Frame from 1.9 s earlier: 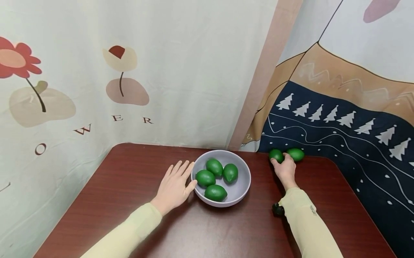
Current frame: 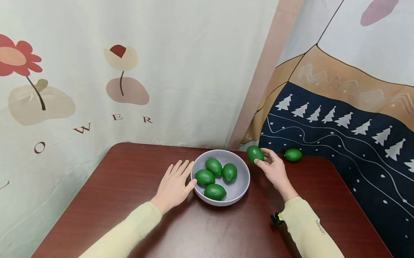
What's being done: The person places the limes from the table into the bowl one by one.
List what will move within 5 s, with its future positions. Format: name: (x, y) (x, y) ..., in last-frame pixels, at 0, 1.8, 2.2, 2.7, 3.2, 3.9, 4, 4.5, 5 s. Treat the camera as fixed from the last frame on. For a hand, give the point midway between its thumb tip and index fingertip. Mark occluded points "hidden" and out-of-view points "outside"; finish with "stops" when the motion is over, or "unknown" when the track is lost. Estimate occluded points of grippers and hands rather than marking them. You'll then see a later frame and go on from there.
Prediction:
green lime: (255, 155) (237, 169) (233, 173) (229, 175) (227, 178) (226, 180) stops
right hand: (253, 155) (233, 169) (229, 173) (226, 175) (223, 178) (222, 179) (222, 180) stops

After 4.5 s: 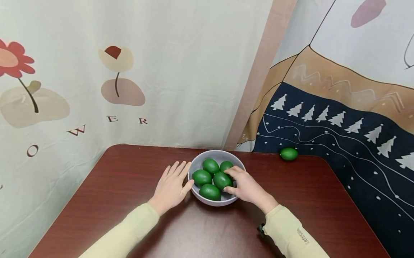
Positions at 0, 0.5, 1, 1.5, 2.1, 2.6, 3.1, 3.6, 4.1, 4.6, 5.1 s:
right hand: (218, 181) (218, 183) (219, 183) (222, 177) (238, 166) (253, 159) (265, 156) (276, 153) (281, 152) (284, 152) (286, 152)

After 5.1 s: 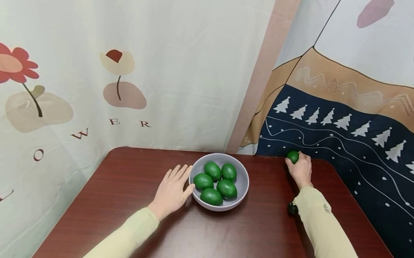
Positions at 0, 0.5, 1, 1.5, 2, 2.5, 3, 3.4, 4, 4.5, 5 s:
green lime: (293, 157) (292, 158) (290, 159) (288, 161) (287, 162) (285, 164) (282, 163) (278, 160) (272, 157) (267, 156) (263, 157)
right hand: (290, 155) (288, 157) (286, 159) (283, 161) (282, 162) (281, 163) (277, 161) (274, 159) (268, 156) (263, 156) (260, 157)

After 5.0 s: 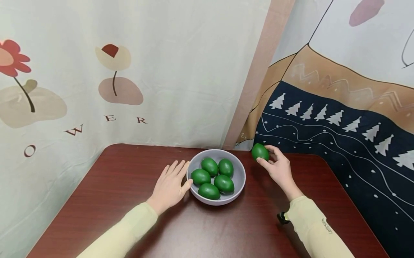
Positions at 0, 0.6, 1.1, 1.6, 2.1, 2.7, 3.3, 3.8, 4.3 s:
green lime: (260, 153) (255, 155) (252, 157) (249, 160) (245, 164) (241, 168) (237, 170) (235, 172) hidden
right hand: (256, 153) (251, 155) (247, 158) (244, 160) (240, 164) (236, 167) (232, 170) (229, 172) unknown

